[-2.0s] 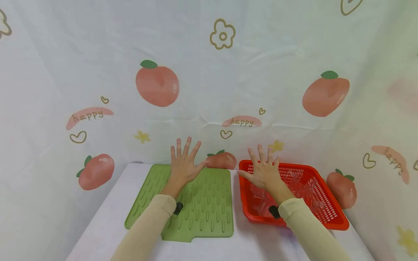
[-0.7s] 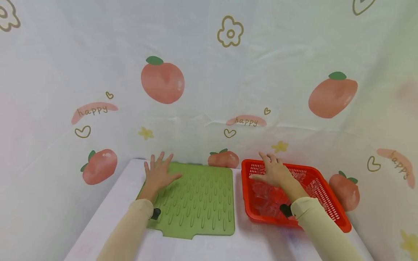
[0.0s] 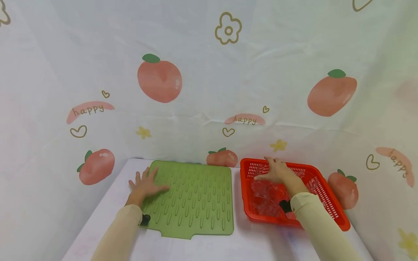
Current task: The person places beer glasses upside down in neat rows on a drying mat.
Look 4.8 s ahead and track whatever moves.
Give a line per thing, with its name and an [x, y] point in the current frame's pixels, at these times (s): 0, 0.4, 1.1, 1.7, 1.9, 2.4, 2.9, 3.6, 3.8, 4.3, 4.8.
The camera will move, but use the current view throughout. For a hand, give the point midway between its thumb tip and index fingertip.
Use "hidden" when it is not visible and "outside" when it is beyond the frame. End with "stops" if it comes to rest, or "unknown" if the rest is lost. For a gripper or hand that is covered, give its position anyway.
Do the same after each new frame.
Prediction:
clear glass beer mug: [262, 184] [262, 184] [262, 182] [261, 179] [261, 176] [264, 168] [261, 161] [255, 157] [251, 154] [242, 155] [228, 157]
left hand: [160, 177] [155, 184] stops
right hand: [259, 169] [260, 170] [258, 173] [258, 172] [258, 170] [261, 161] [261, 154] [258, 148] [256, 148] [249, 150] [238, 154]

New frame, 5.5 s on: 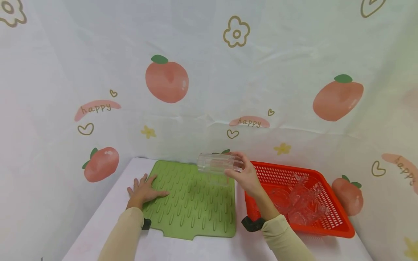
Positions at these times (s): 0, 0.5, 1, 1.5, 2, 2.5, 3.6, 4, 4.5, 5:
clear glass beer mug: [219, 164] [210, 168] [199, 171] [191, 171] [188, 172] [183, 173] [178, 172] [177, 171] stops
left hand: [160, 185] [158, 186] [159, 185] [159, 185] [159, 185] [158, 184] [159, 164] [163, 166] [161, 164] [165, 164]
right hand: [226, 163] [217, 168] [206, 171] [198, 171] [193, 173] [188, 172] [183, 172] [183, 172] [181, 172] [177, 175]

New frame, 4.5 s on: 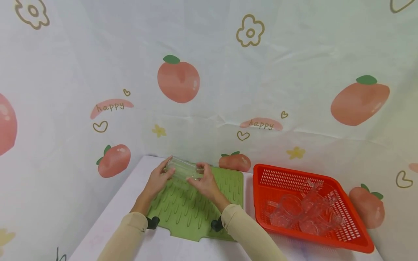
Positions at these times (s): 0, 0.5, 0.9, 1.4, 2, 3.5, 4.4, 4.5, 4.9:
clear glass beer mug: [185, 170] [184, 170] [185, 170] [185, 169] [189, 168] [181, 167] [176, 167] stops
left hand: [171, 163] [174, 164] [181, 166] [170, 160] [159, 181] [160, 184] unknown
right hand: [190, 172] [185, 174] [185, 176] [186, 175] [187, 175] [177, 175] [177, 171] stops

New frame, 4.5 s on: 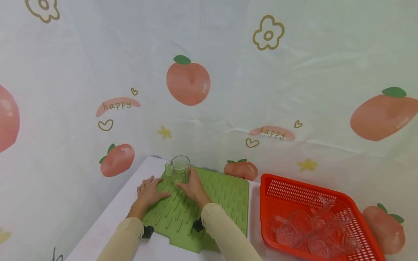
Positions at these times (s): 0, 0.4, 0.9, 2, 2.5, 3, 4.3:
right hand: [180, 175] [182, 175] [186, 177] [203, 181] [212, 182] [225, 184] [280, 203]

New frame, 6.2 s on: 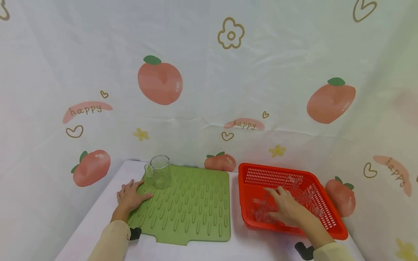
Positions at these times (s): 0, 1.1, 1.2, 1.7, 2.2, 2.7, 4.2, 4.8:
clear glass beer mug: [268, 207] [270, 194] [271, 191] [266, 184] [258, 181] [244, 179] [214, 177] [208, 177]
right hand: [264, 205] [272, 189] [274, 187] [274, 180] [266, 179] [252, 177] [223, 176] [215, 175]

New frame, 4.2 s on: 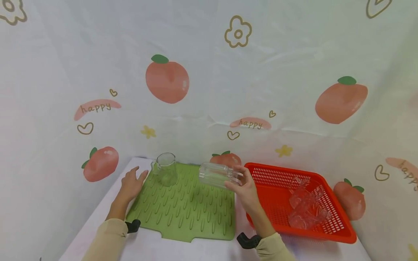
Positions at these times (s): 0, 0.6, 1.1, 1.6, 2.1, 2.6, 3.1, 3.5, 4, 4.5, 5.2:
clear glass beer mug: [219, 176] [212, 176] [208, 177] [204, 179] [203, 180] [202, 180] [201, 181] [201, 181] [203, 176] [206, 174] [212, 175]
left hand: [139, 169] [154, 158] [182, 169] [191, 180] [191, 181] [190, 179] [190, 175] [191, 175] [170, 162] [151, 171] [152, 187]
right hand: [228, 176] [220, 174] [218, 174] [215, 175] [213, 175] [208, 179] [202, 184] [201, 184] [205, 179] stops

